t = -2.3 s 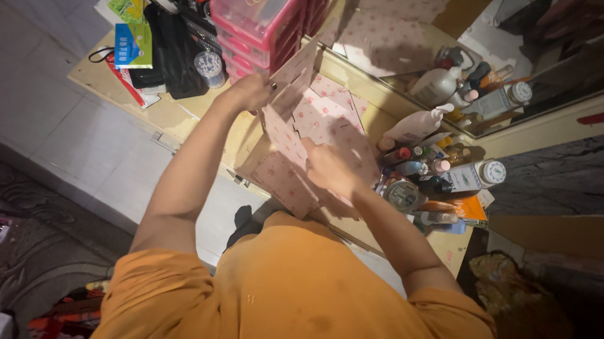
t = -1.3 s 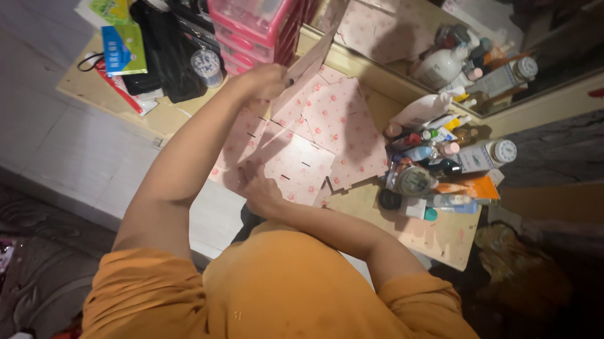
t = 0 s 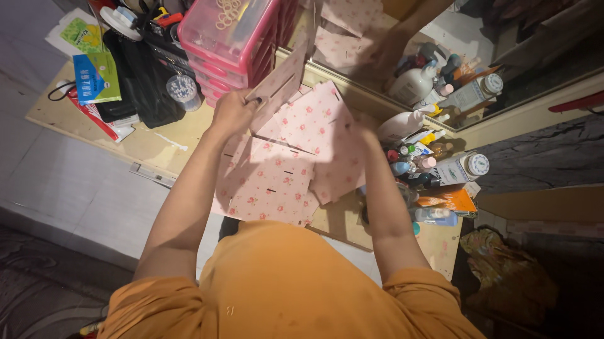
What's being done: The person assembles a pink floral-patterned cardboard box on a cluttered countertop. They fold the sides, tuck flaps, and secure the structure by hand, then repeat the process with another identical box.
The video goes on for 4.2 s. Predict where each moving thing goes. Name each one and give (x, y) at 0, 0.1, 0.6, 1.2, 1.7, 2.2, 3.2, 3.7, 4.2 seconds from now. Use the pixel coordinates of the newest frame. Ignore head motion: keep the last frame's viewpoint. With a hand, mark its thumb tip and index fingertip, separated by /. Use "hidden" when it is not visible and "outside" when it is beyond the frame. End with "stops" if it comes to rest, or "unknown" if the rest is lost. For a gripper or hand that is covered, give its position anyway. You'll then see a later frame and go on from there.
pink floral panel with long cut-out slots: (281, 83) (281, 83) (277, 82) (276, 83) (274, 85) (284, 88) (287, 100) (300, 102) (303, 106)
pink floral panel with edge tabs: (316, 137) (316, 132) (312, 145) (312, 145) (313, 145) (316, 147) (312, 144) (314, 146) (317, 149)
left hand: (259, 102)/(261, 94) (258, 102)/(261, 94) (261, 111)/(257, 112) (256, 117)/(258, 112) (253, 123)/(251, 120) (260, 133)/(263, 113) (253, 158)/(252, 139) (219, 39)/(214, 20) (274, 69)/(279, 66)
right hand: (349, 125)/(351, 122) (354, 114)/(356, 109) (343, 120)/(347, 117) (333, 119)/(337, 116) (333, 117)/(338, 115) (332, 115)/(336, 115) (338, 117)/(338, 116) (343, 116)/(344, 119) (345, 117)/(346, 118)

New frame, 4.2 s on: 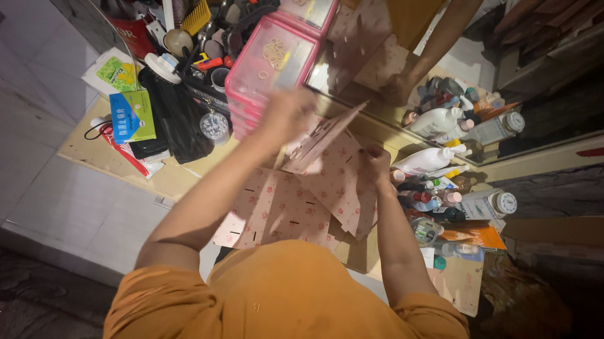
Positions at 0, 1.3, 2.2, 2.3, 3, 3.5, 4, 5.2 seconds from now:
pink floral panel with long cut-out slots: (323, 139) (331, 148) (334, 147) (334, 146) (324, 147) (336, 147) (336, 149) (328, 126)
pink floral panel with edge tabs: (337, 181) (340, 187) (341, 187) (342, 187) (338, 185) (345, 189) (345, 191) (335, 175)
left hand: (311, 108)/(316, 105) (324, 126)/(335, 122) (328, 133)/(334, 128) (329, 132)/(334, 129) (261, 77)/(259, 73) (305, 147)/(310, 143) (299, 159)/(303, 158) (284, 170)/(285, 152)

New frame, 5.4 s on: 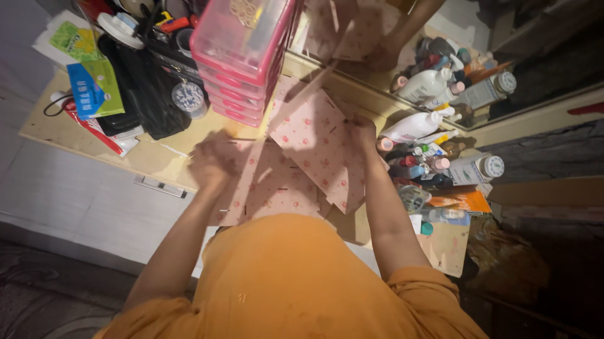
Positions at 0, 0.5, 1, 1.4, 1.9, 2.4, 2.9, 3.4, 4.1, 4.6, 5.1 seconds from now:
pink floral panel with long cut-out slots: (304, 94) (297, 88) (295, 80) (294, 80) (290, 83) (293, 75) (290, 76) stops
pink floral panel with small slits: (269, 184) (269, 184) (262, 187) (260, 201) (272, 196) (273, 188) (279, 185) (279, 186) (275, 190) (281, 182) (285, 177)
left hand: (233, 162)/(209, 136) (225, 198)/(202, 185) (246, 208)/(241, 202) (213, 192)/(209, 181) (214, 166)/(215, 153) (218, 152)/(216, 147) (230, 149)/(228, 145) (233, 146)/(230, 145) (226, 149)/(223, 146) (242, 142)/(234, 140) (243, 140)/(235, 137)

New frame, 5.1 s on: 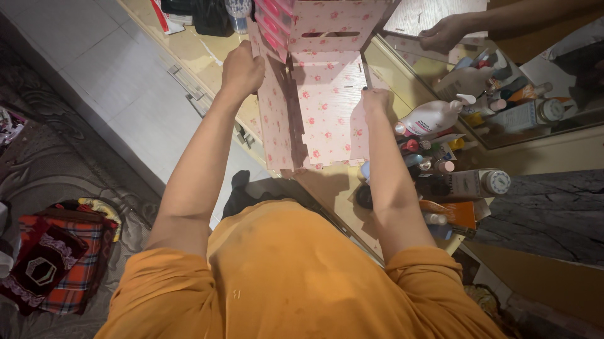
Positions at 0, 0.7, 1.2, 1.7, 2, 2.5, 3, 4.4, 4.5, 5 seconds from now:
pink floral panel with long cut-out slots: (334, 26) (336, 26) (331, 25) (330, 25) (329, 24) (328, 26) (327, 25) (348, 33) (352, 35) (370, 1)
pink floral panel with small slits: (277, 104) (268, 107) (273, 105) (283, 104) (278, 106) (290, 104) (291, 104) (298, 98) (300, 99) (328, 99)
pink floral panel with edge tabs: (331, 111) (330, 111) (327, 110) (327, 111) (326, 110) (327, 111) (326, 111) (337, 121) (340, 123) (258, 121)
left hand: (256, 59)/(251, 53) (244, 61)/(247, 58) (256, 61)/(257, 55) (277, 55)/(274, 55) (269, 58)/(271, 54) (285, 54)/(284, 48) (285, 59)/(279, 43) (290, 90)/(285, 90) (293, 90)/(286, 90) (290, 57)/(282, 64)
right hand: (362, 90)/(363, 94) (361, 90)/(363, 96) (360, 90)/(361, 95) (359, 91)/(360, 95) (359, 91)/(360, 93) (358, 91)/(359, 95) (357, 92)/(357, 95) (360, 100)/(358, 99) (358, 99)/(355, 99) (340, 95)/(333, 86)

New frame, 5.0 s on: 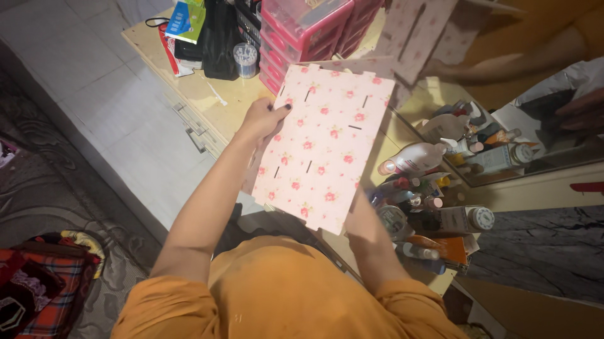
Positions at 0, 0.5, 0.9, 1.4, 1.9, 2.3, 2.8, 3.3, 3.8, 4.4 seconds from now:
pink floral panel with long cut-out slots: (357, 66) (359, 80) (359, 84) hidden hidden hidden hidden hidden (388, 104) (393, 99)
pink floral panel with small slits: (322, 144) (322, 143) (321, 146) (351, 150) (385, 149) (364, 151) (364, 159) (365, 161) (368, 158) (369, 157)
pink floral panel with edge tabs: (257, 162) hidden hidden hidden (324, 135) (303, 178) (301, 185) (304, 183) (304, 180) hidden
left hand: (289, 108)/(282, 113) (295, 107)/(294, 112) (295, 110)/(292, 117) (312, 143)/(309, 118) (324, 157)/(322, 122) (322, 137)/(323, 119) (327, 136)/(331, 123) (329, 137)/(335, 123) (326, 130)/(331, 122) (354, 87)/(365, 75)
right hand: (333, 141)/(326, 132) (338, 141)/(331, 132) (369, 137)/(361, 128) (388, 146)/(386, 136) (426, 152)/(423, 142) (403, 154)/(398, 140) (403, 162)/(403, 149) (403, 163)/(401, 149) (407, 162)/(401, 150) (408, 156)/(404, 145)

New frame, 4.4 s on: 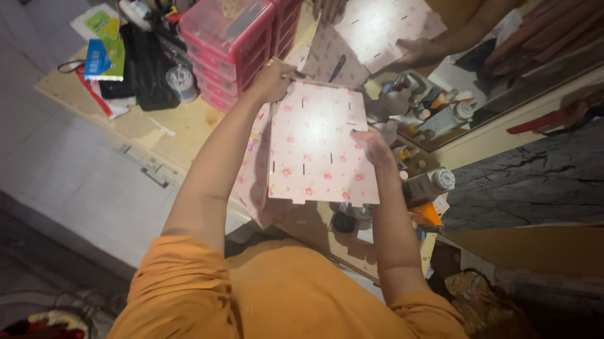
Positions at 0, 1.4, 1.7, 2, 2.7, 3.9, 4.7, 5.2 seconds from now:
pink floral panel with small slits: (321, 143) (315, 142) (316, 145) (318, 143) (321, 142) (321, 140) (321, 138) (319, 131)
left hand: (287, 82)/(294, 68) (280, 109)/(274, 81) (280, 118)/(272, 92) (284, 141)/(272, 113) (282, 166)/(277, 136) (289, 170)/(290, 136) (296, 187)/(291, 136) (276, 180)/(285, 135)
right hand: (354, 132)/(348, 123) (348, 134)/(342, 122) (348, 138)/(343, 126) (347, 131)/(364, 114) (302, 190)/(294, 147) (309, 207)/(315, 187) (319, 197)/(316, 191) (307, 162)/(303, 155)

